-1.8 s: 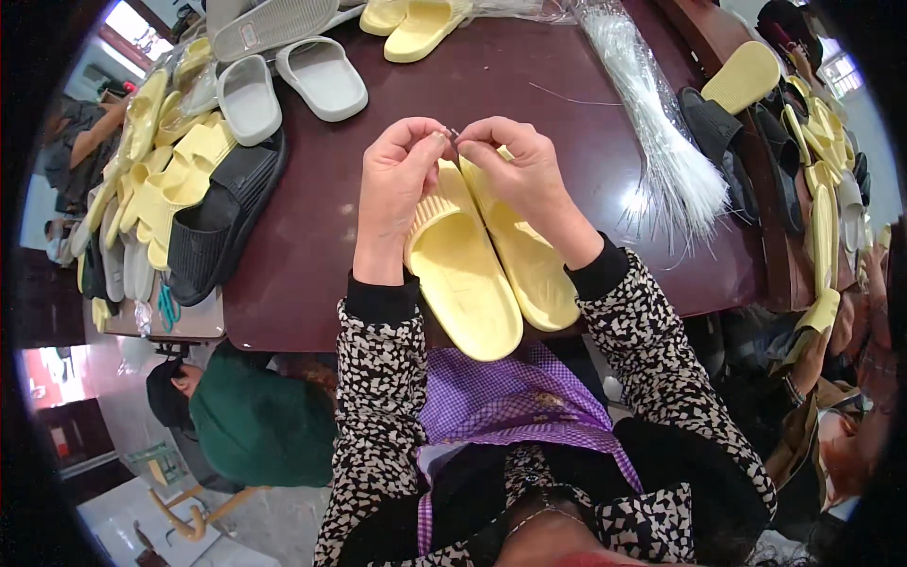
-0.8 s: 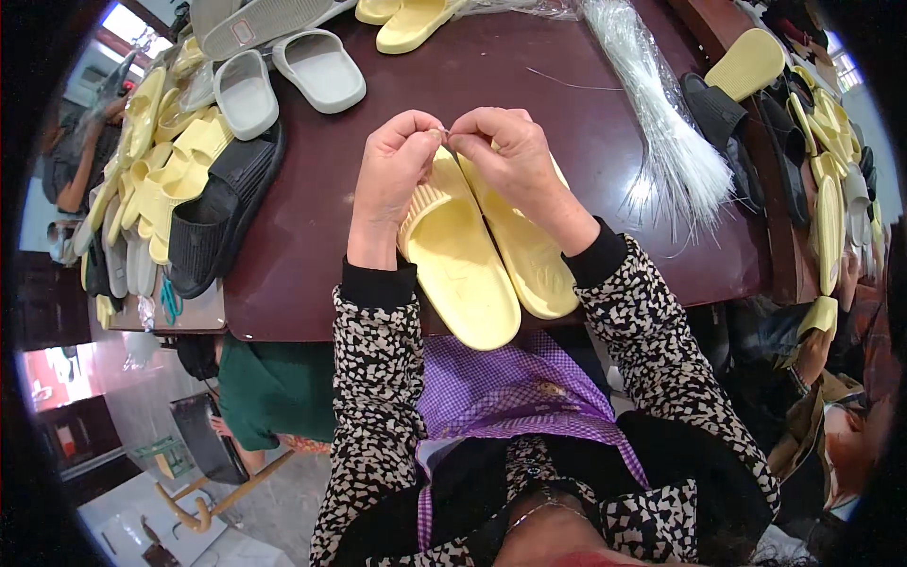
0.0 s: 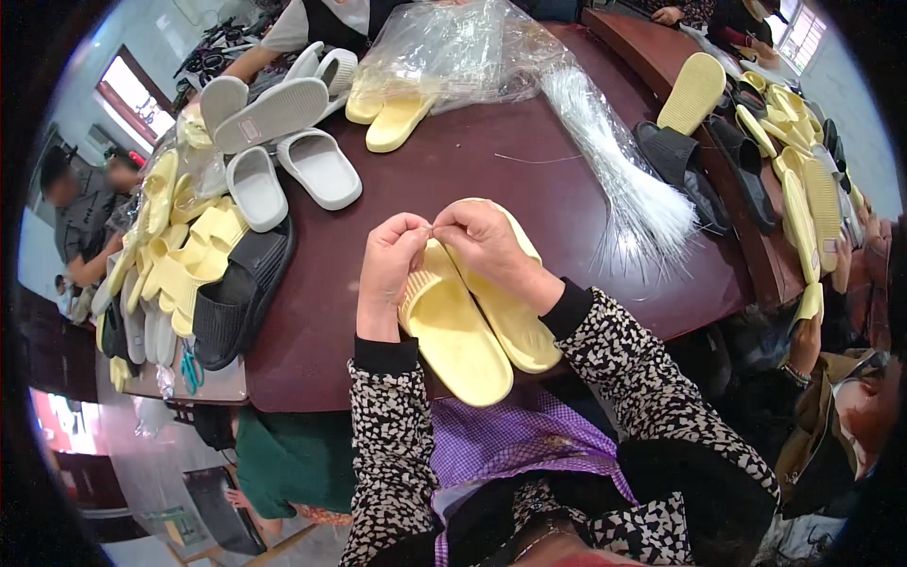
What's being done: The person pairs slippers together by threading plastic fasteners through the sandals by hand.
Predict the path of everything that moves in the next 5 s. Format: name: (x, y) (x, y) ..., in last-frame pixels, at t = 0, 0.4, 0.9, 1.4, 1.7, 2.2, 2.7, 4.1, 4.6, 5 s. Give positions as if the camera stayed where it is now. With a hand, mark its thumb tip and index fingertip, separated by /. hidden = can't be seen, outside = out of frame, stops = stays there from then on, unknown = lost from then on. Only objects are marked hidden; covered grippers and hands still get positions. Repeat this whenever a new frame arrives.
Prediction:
pair of yellow slippers: (478, 309) (478, 309) (480, 300) (739, 109) hidden hidden hidden hidden hidden hidden
black slipper: (252, 269) (252, 269) (252, 269) (252, 269) (252, 269) (252, 269) (252, 269) (515, 271) (504, 268) (521, 278)
black slipper: (227, 323) (227, 323) (227, 323) (227, 323) (227, 323) (227, 323) (235, 331) (365, 372) (415, 312) (437, 292)
left hand: (422, 230)/(427, 232) (369, 207)/(371, 200) (355, 221)/(355, 211) (375, 211)/(378, 203) (363, 239)/(363, 230) (328, 266)/(326, 260) (218, 359)/(212, 362) (315, 446)/(306, 430) (366, 263)/(371, 239) (402, 270)/(396, 245)
right hand: (443, 230)/(443, 229) (492, 248)/(493, 233) (478, 287)/(493, 280) (766, 107)/(770, 103) (681, 140)/(676, 117) (444, 315)/(430, 306) (456, 314)/(447, 308) (596, 227)/(585, 205) (531, 179)/(521, 158) (658, 191)/(656, 174)

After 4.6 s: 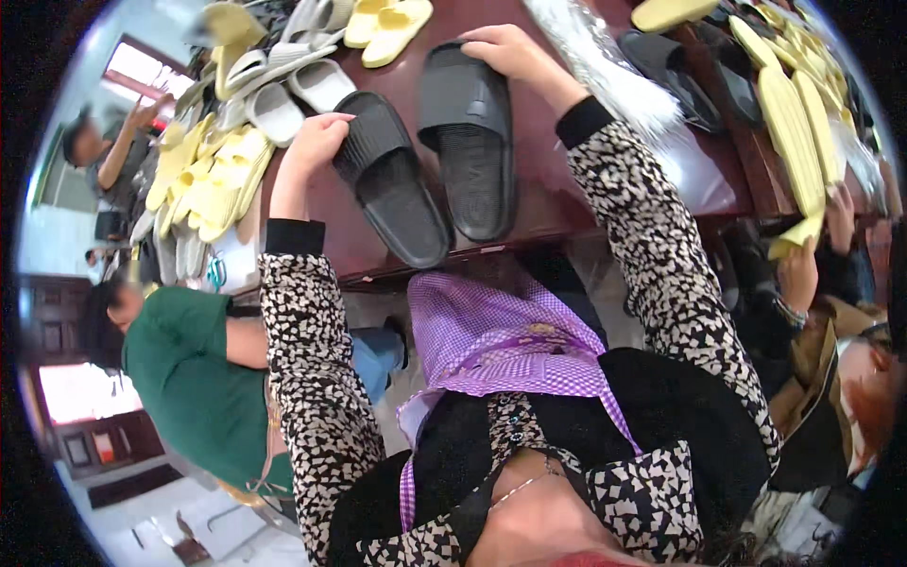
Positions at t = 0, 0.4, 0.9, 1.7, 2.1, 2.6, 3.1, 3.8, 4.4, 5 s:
black slipper: (469, 139) (487, 148) stops
black slipper: (393, 180) (416, 166) stops
clear plastic fastener: hidden hidden hidden (609, 122) (590, 175) (573, 208) (517, 193) (484, 190) (499, 250) (485, 197)
left hand: (341, 128)/(348, 115) (367, 128)/(363, 111) (438, 178)/(440, 163) (466, 199)/(470, 183) (577, 182)/(588, 165) (535, 205)/(541, 194) (480, 211)/(492, 201) (462, 234)/(477, 237) (457, 273)/(457, 262) (474, 204)/(468, 203)
right hand: (461, 49)/(459, 39) (587, 51)/(588, 40) (610, 125)/(613, 115) (620, 137)/(618, 124) (606, 197)/(599, 186) (627, 215)/(632, 213) (596, 157)/(589, 139) (487, 227)/(473, 217) (540, 213)/(539, 209) (502, 154)/(508, 154)

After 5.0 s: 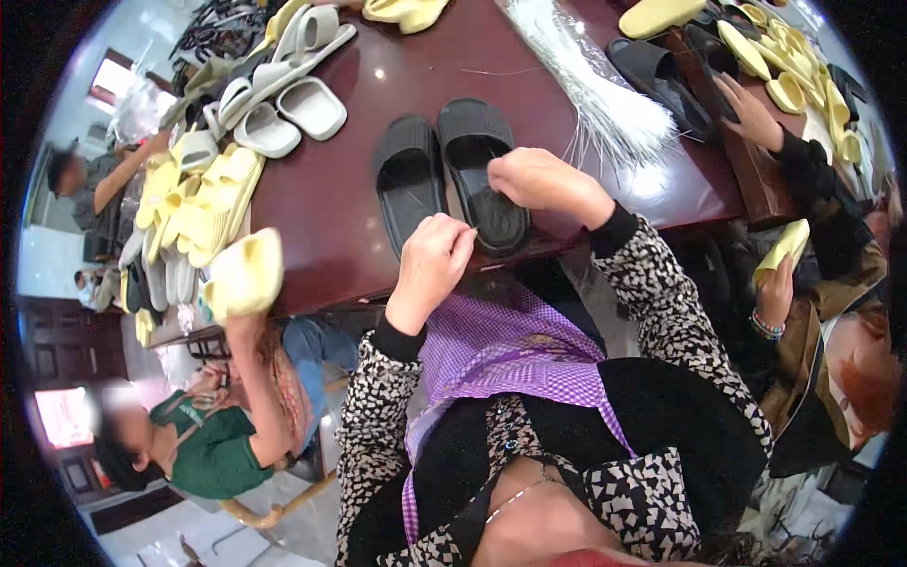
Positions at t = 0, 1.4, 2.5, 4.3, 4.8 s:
clear plastic fastener: (479, 227) (372, 128) (393, 120) (431, 114) (432, 115)
left hand: (469, 235)/(463, 234) (437, 194)/(435, 189) (395, 136)/(392, 124) (418, 115)/(421, 115) (421, 117)/(423, 116)
right hand: (494, 181)/(501, 180) (380, 120)/(387, 117) (400, 127)/(401, 130) (446, 116)/(448, 116) (446, 116)/(448, 118)

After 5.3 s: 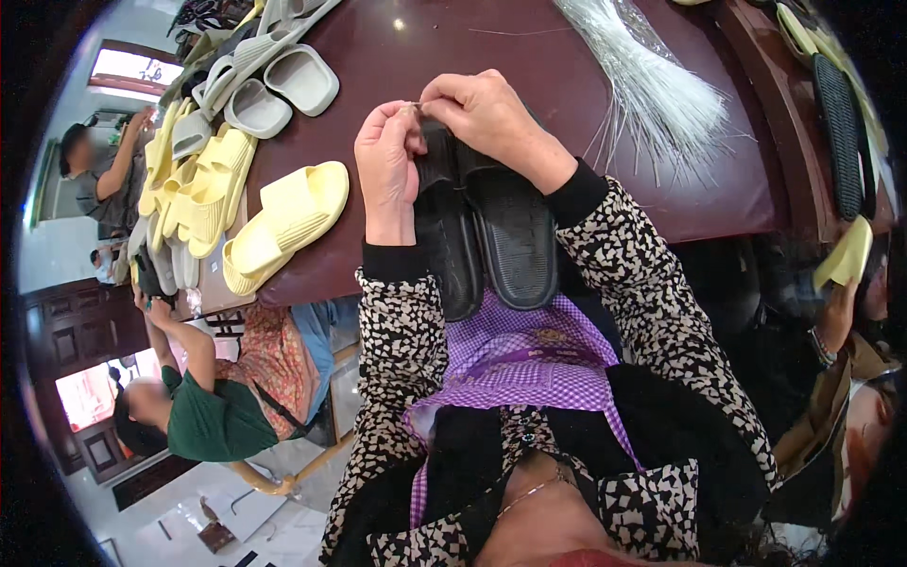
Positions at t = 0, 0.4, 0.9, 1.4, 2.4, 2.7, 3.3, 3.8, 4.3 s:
black slipper: (510, 220) (499, 224) (515, 163) hidden hidden hidden hidden hidden hidden
black slipper: (446, 234) (446, 234) (440, 197) outside hidden hidden hidden hidden hidden
yellow slipper: (292, 217) (292, 217) (292, 217) (292, 217) (387, 249) (407, 246) (449, 196) (449, 196) (468, 182)
yellow slipper: (249, 269) (249, 269) (249, 269) (249, 269) (249, 269) (249, 269) (266, 280) (289, 248) (378, 197)
clear plastic fastener: (418, 108) (407, 154) (441, 89) hidden hidden hidden hidden hidden hidden
left hand: (405, 108)/(411, 105) (336, 237)/(333, 224) (364, 235)/(364, 225) (363, 233)/(365, 223) (398, 287)/(391, 263) (399, 310)/(399, 287) (253, 295)/(234, 301) (264, 266)/(235, 255) (345, 187)/(325, 157)
right hand: (436, 102)/(437, 97) (477, 224)/(471, 203) (469, 172)/(495, 169) unknown

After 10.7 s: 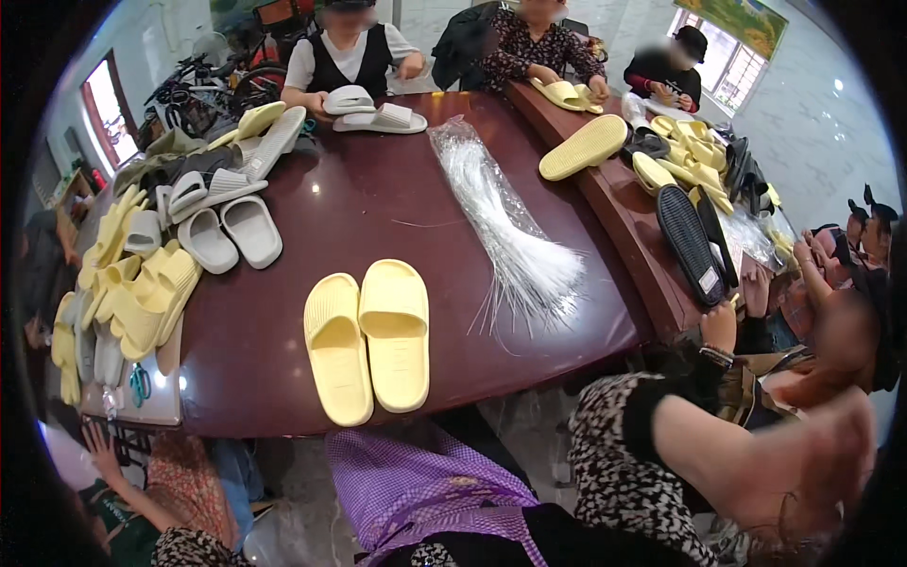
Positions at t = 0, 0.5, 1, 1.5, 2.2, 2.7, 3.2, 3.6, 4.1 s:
clear plastic fastener: hidden hidden (491, 355) (480, 399) (382, 449) (377, 419) (377, 335) (359, 324) (346, 319)
left hand: (86, 456)/(84, 429) (87, 464)/(80, 437) (451, 384)/(453, 366) (464, 403)/(467, 394) (363, 461)/(362, 455) (368, 436)/(362, 432) (363, 378)/(356, 386) (363, 367)/(355, 376) (344, 363)/(339, 365)

